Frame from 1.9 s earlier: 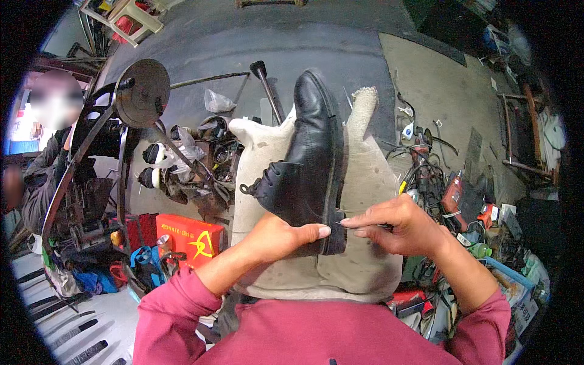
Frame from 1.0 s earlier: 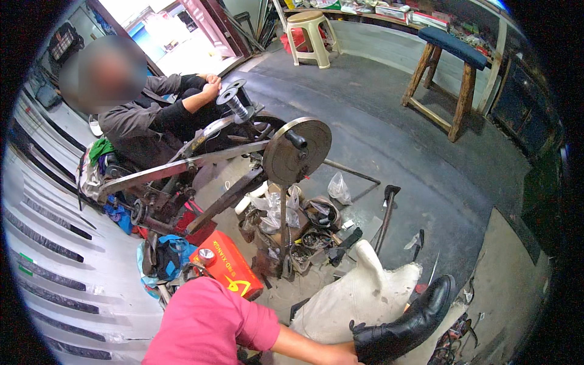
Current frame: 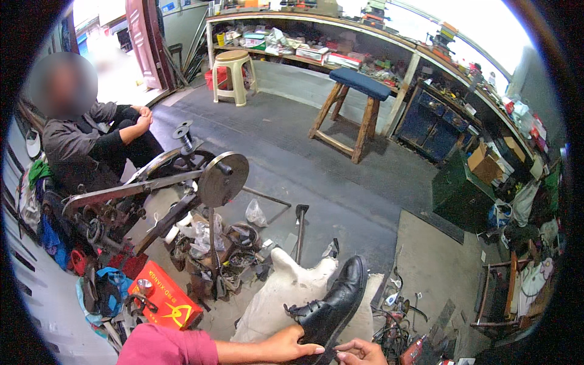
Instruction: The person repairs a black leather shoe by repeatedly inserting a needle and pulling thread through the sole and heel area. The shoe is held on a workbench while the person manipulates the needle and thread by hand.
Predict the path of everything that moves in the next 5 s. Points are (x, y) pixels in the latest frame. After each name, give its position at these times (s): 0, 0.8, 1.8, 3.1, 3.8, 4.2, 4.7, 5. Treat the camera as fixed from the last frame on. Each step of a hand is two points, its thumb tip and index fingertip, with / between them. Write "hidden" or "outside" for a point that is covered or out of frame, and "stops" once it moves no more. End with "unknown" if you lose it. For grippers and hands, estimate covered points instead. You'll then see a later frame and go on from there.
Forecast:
black leather shoe: (334, 308) (330, 303) (341, 308) (339, 297) (338, 303) (333, 308) stops
stitching awl needle: (351, 352) hidden hidden hidden (353, 342) (351, 340) (345, 339) (345, 340)
left hand: (325, 353)/(321, 337) (322, 343)/(304, 343) (314, 336)/(321, 323) (337, 337)/(325, 325) (330, 343)/(314, 335) (324, 342)/(313, 341) (322, 344)/(313, 342) (322, 346)/(309, 346)
right hand: (339, 351)/(334, 347) (330, 349)/(327, 343) (346, 343)/(345, 339) (345, 341)/(343, 337) (343, 341)/(343, 339) (343, 342)/(347, 339) (329, 346)/(345, 340) (329, 347)/(350, 340)

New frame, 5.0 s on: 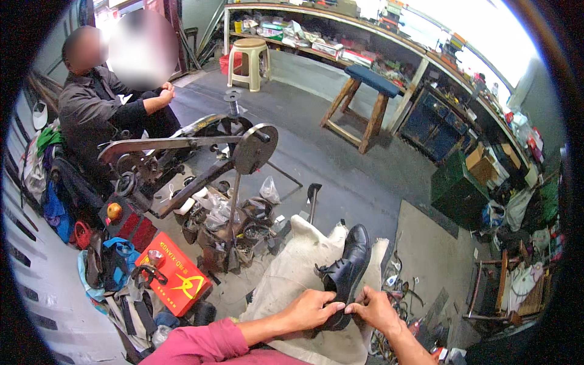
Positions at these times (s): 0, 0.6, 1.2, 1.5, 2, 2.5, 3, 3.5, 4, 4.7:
stitching awl needle: (360, 304) (375, 301) (374, 302) (377, 306) hidden hidden hidden hidden hidden hidden
left hand: (343, 304)/(329, 307) (350, 304)/(339, 304) (140, 224)/(124, 216) (140, 223)/(133, 216) (334, 318)/(333, 302) (353, 312)/(344, 292) (352, 308)/(338, 290) (349, 302)/(335, 287) (353, 297)/(337, 288) (352, 301)/(337, 294)
right hand: (346, 310)/(363, 304) (361, 306)/(381, 302) (364, 305)/(371, 300) (361, 313)/(373, 300) (356, 316)/(370, 309) (356, 316)/(370, 309) (378, 321)/(382, 304) (378, 309)/(367, 307) (365, 311)/(365, 299) (364, 314)/(367, 308)

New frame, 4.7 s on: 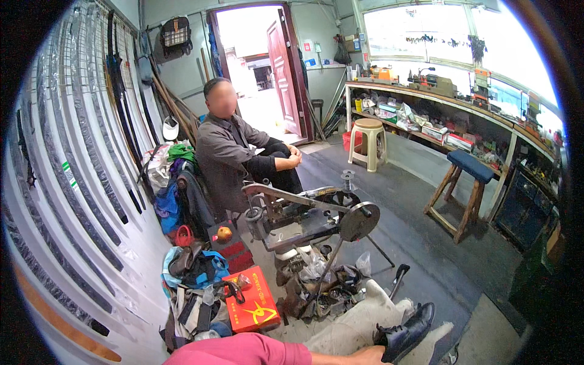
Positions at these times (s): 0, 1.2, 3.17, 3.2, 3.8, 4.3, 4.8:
black leather shoe: (403, 338) (389, 348) (394, 340) stops
left hand: outside/(382, 359) (277, 230)/(252, 194) (391, 360)/(395, 359) (392, 360)/(395, 359) (398, 361)/(401, 355) stops

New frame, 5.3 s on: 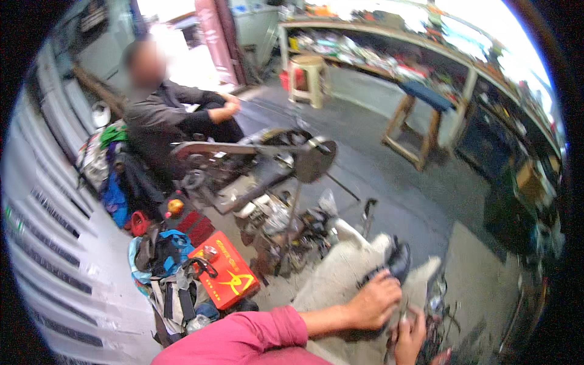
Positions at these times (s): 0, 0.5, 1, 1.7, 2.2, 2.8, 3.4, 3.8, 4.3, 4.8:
stitching awl needle: (406, 319) (411, 319) (408, 323) (398, 328) (391, 338) (395, 332) (397, 331) (393, 322) stops
tan stitching thread: (340, 284) (340, 284) (340, 284) (340, 284) (382, 322) (385, 319) (330, 297) (333, 301) (306, 268) (377, 315)
left hand: (393, 306)/(397, 298) (388, 304)/(393, 300) (382, 322)/(391, 302) (381, 326)/(386, 305) (376, 326)/(382, 307) (362, 304)/(368, 289) (338, 295)/(333, 294) (331, 258)/(327, 272) (306, 213)/(302, 226) (378, 314)/(384, 306)
right hand: (404, 317)/(407, 307) (416, 318)/(419, 303) (412, 321)/(402, 330) (418, 331)/(399, 345) (396, 341)/(383, 351) (413, 335)/(393, 346) (377, 327)/(389, 327) (372, 319)/(387, 319) (372, 319)/(389, 317) (389, 327)/(392, 318)

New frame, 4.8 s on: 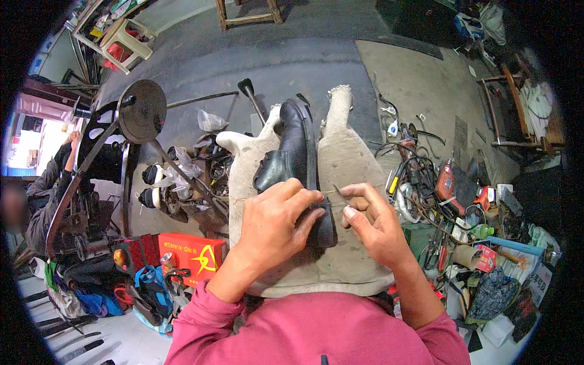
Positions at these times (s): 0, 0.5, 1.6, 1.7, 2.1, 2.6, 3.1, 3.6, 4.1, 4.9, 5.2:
black leather shoe: (294, 172) (293, 171) (291, 172) (291, 171) (293, 173) (296, 187) (296, 187) (300, 178) (300, 178) (304, 184) (303, 175)
stitching awl needle: (349, 203) (344, 212) (340, 195) (341, 199) (490, 161) (368, 196) (370, 185) (349, 221) (347, 219) (353, 221) (358, 220)
tan stitching thread: (332, 197) (327, 196) (325, 195) (323, 200) (246, 200) (272, 215) (218, 206) (233, 222) (254, 233) (312, 249) (287, 240)
left hand: (318, 212)/(316, 199) (321, 210)/(322, 201) (309, 202)/(307, 197) (308, 201)/(305, 195) (314, 204)/(312, 199) (253, 200)/(251, 197) (137, 224)/(150, 226) (142, 217)/(152, 225) (129, 227)/(135, 233) (150, 231)/(113, 224) (311, 228)/(303, 208)
right hand: (349, 213)/(346, 197) (344, 212)/(334, 209) (349, 196)/(351, 191) (357, 199)/(360, 196) (498, 145)/(486, 125) (352, 200)/(355, 207) (353, 186)/(345, 183) (321, 237)/(353, 226) (316, 243)/(347, 233) (329, 233)/(348, 229) (333, 232)/(351, 228)

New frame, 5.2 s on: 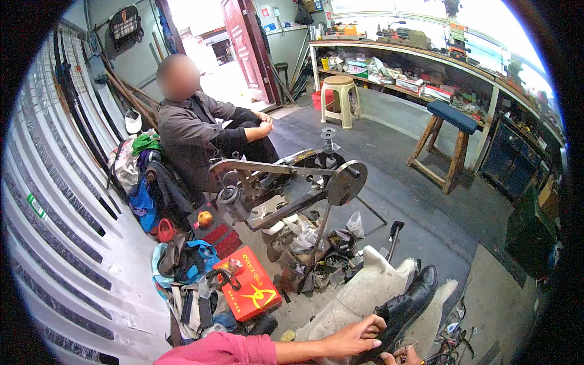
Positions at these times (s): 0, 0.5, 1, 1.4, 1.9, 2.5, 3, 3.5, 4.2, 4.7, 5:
stitching awl needle: (402, 356) (403, 357) (408, 357) (409, 358) (410, 358) (408, 357) (409, 359) (414, 361) (414, 363) stops
tan stitching thread: (388, 332) (364, 319) (347, 309) (347, 309) (347, 309) (347, 309) (347, 309) (347, 309) hidden hidden hidden
left hand: (378, 341)/(382, 328) (381, 343)/(385, 328) (384, 341)/(390, 322) (391, 350)/(388, 330) (394, 347)/(380, 341) (395, 344)/(379, 340) (397, 341)/(389, 335) (393, 341)/(381, 343) (399, 345)/(378, 344) (399, 348)/(376, 346) (398, 353)/(375, 349)
right hand: (384, 353)/(394, 358) (387, 353)/(394, 356) (396, 352)/(396, 356) (398, 351)/(397, 354) (401, 352)/(398, 353) (403, 352)/(400, 353) (404, 352)/(402, 359) (412, 353)/(407, 358) (415, 356)/(407, 360) (419, 356)/(412, 358) (423, 356)/(413, 358)

